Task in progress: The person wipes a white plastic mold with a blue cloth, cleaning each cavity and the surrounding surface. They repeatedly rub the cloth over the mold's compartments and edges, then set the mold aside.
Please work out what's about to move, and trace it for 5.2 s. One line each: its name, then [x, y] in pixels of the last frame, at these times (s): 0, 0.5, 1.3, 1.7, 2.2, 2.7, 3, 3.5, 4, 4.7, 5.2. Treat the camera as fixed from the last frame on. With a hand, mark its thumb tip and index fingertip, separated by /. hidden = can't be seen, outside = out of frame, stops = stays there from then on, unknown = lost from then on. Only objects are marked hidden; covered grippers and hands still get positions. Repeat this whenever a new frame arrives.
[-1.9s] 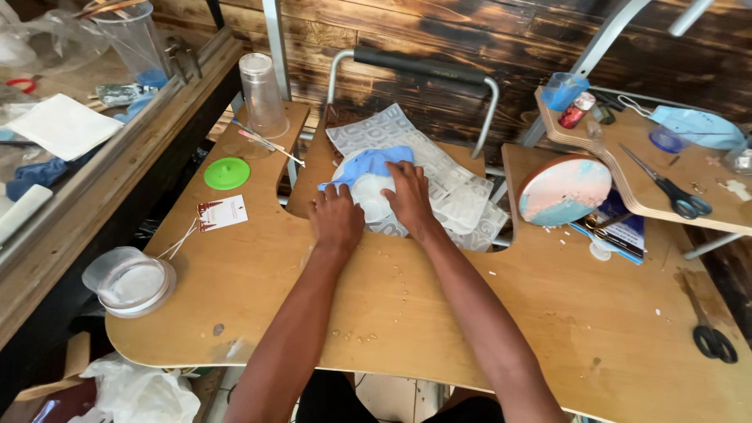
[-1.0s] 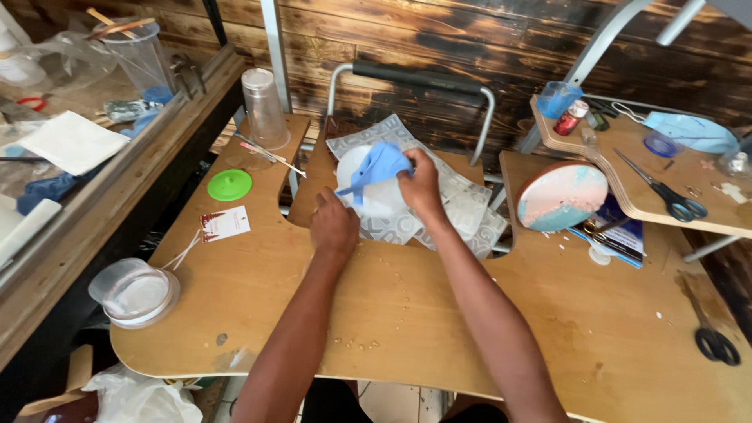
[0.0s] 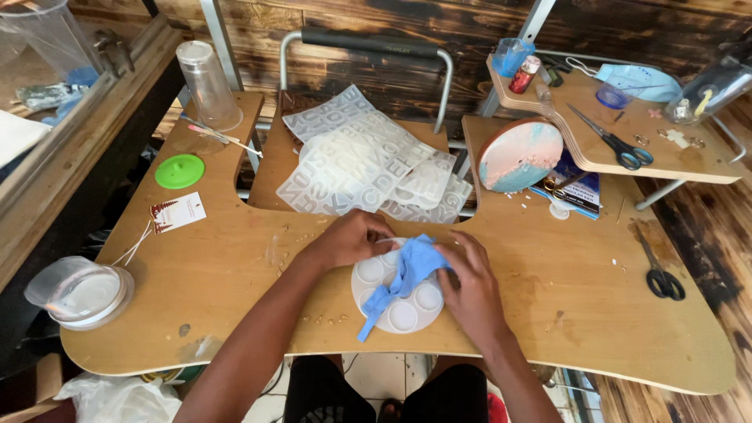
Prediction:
small blue cloth: [421, 258] [420, 256] [444, 228] [466, 245] [440, 257] [440, 259] [454, 243] [411, 243] [395, 253] [412, 263] [399, 265]
long blue cloth strip: [381, 301] [381, 303] [411, 271] [345, 239] [225, 244] [210, 258] stops
left hand: [394, 247]/[397, 245] [401, 249]/[407, 241] [418, 255]/[425, 230] [340, 212]/[355, 202] [194, 235]/[210, 226] [302, 240]/[304, 235] [403, 260]/[394, 237] [400, 249]/[408, 244] [380, 252]/[388, 243] [378, 251]/[384, 238] [378, 249]/[384, 237]
right hand: [443, 267]/[434, 245] [433, 271]/[426, 265] [457, 200]/[458, 180] [478, 216]/[470, 201] [448, 233]/[430, 222] [448, 236]/[434, 222] [457, 224]/[445, 213] [419, 243]/[403, 226] [402, 256]/[384, 251] [413, 256]/[399, 252] [394, 264]/[383, 259]

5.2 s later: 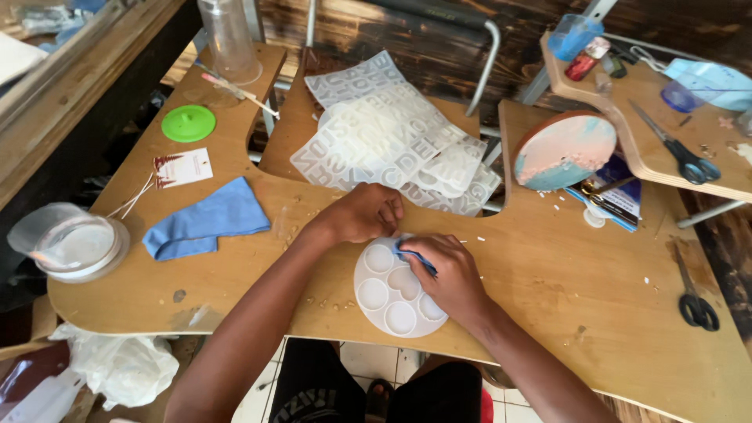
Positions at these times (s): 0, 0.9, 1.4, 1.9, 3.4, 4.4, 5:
small blue cloth: [412, 255] [424, 214] [402, 236] [461, 234] [416, 233] stops
right hand: [408, 253]/[396, 247] [440, 232]/[434, 220] [412, 264]/[398, 257] [471, 219]/[463, 211] [439, 241]/[426, 241] [421, 252]/[419, 254] [419, 258]/[412, 262]

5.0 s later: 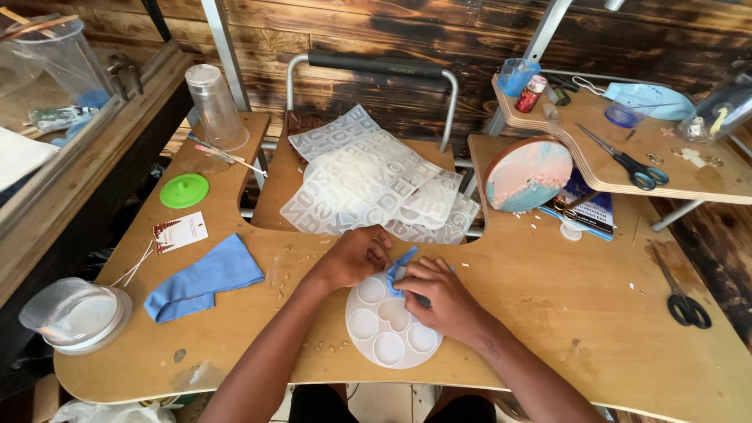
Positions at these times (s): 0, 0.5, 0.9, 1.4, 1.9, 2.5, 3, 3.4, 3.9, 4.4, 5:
small blue cloth: [398, 271] [427, 261] [397, 268] [406, 270] [400, 267] [397, 264] [392, 272] [401, 260] [388, 271] [384, 277] [386, 285]
left hand: [388, 268]/[391, 252] [387, 267]/[392, 253] [388, 267]/[392, 252] [388, 268]/[392, 254] [387, 267]/[390, 253] [371, 273]/[382, 259] [373, 273]/[382, 258] [374, 274]/[383, 257] [365, 276]/[380, 258] [366, 276]/[383, 266] [376, 275]/[382, 259]
right hand: [405, 290]/[399, 294] [425, 255]/[417, 246] [398, 290]/[390, 286] [404, 289]/[403, 286] [398, 284]/[390, 280] [398, 279]/[389, 272] [392, 292]/[382, 288] [407, 269]/[398, 264] [393, 293]/[381, 293] [385, 311]/[374, 311] [405, 281]/[388, 287]

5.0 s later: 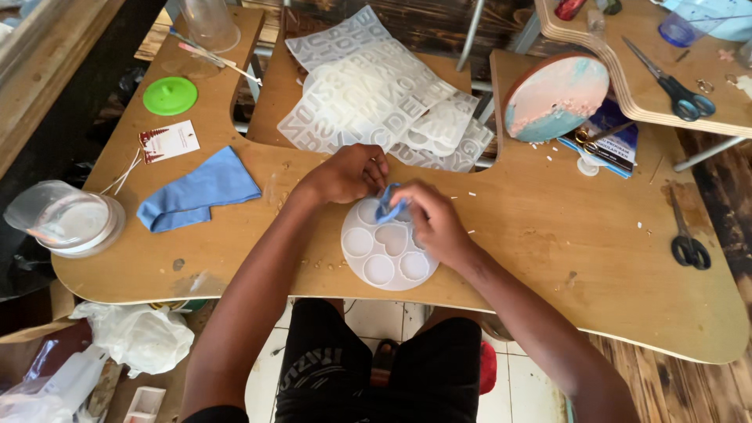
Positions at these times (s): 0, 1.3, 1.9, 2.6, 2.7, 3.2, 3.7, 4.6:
small blue cloth: [389, 204] [433, 187] [418, 189] [418, 219] [422, 223] [457, 220] [425, 196] [416, 203]
left hand: [378, 196]/[386, 179] [385, 190]/[395, 186] [390, 195]/[387, 190] [395, 194]/[388, 190] [399, 198]/[388, 194] [402, 195]/[401, 188] [407, 189]/[405, 185] [409, 190]/[400, 185]
right hand: [409, 202]/[391, 206] [439, 180]/[427, 172] [430, 235]/[396, 210] [447, 253]/[419, 237] [447, 251]/[424, 234] [480, 218]/[477, 200] [431, 225]/[416, 202] [435, 244]/[409, 220]

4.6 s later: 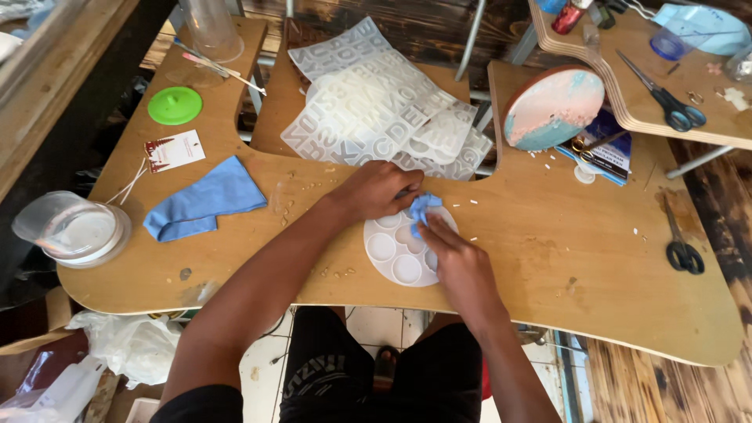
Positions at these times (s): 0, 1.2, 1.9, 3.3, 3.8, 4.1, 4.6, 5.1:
small blue cloth: [423, 210] [426, 229] [407, 184] [425, 208] [429, 203] [430, 210] [437, 240] [409, 261]
left hand: [415, 198]/[407, 192] [398, 239]/[383, 201] [382, 224]/[379, 202] [399, 244]/[393, 217] [412, 255]/[407, 221] [412, 254]/[405, 221] [415, 252]/[414, 223] [404, 241]/[403, 236]
right hand: [442, 251]/[416, 226] [445, 256]/[437, 229] [415, 228]/[390, 206] [434, 211]/[426, 203] [438, 222]/[414, 198] [443, 247]/[418, 229] [456, 244]/[450, 222] [423, 247]/[409, 241]

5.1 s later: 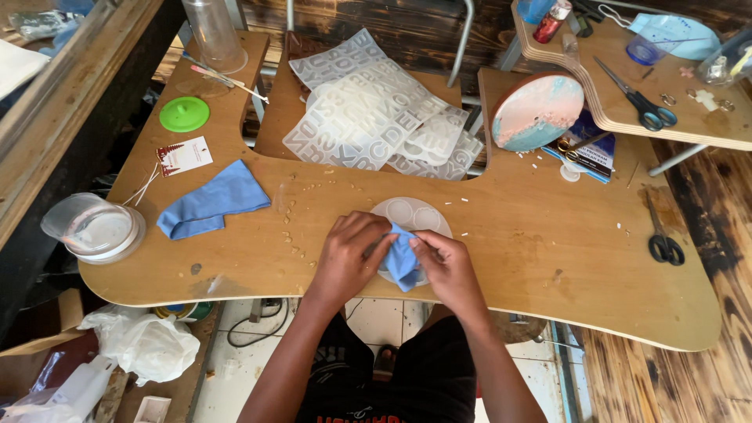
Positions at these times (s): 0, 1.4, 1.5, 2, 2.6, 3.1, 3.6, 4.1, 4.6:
small blue cloth: [402, 256] [400, 257] [403, 242] [422, 240] [430, 274] [495, 245] [424, 257] [428, 260] [425, 273]
left hand: [396, 237]/[395, 232] [395, 245]/[399, 232] [390, 239]/[392, 231] [397, 236]/[405, 219] [395, 235]/[401, 220] stops
right hand: [415, 244]/[402, 238] [399, 251]/[400, 230] [409, 246]/[410, 231] [422, 263]/[403, 248] [442, 302]/[422, 287] [511, 251]/[513, 237] [426, 277]/[411, 270] [422, 275]/[412, 269] [427, 275]/[418, 264]

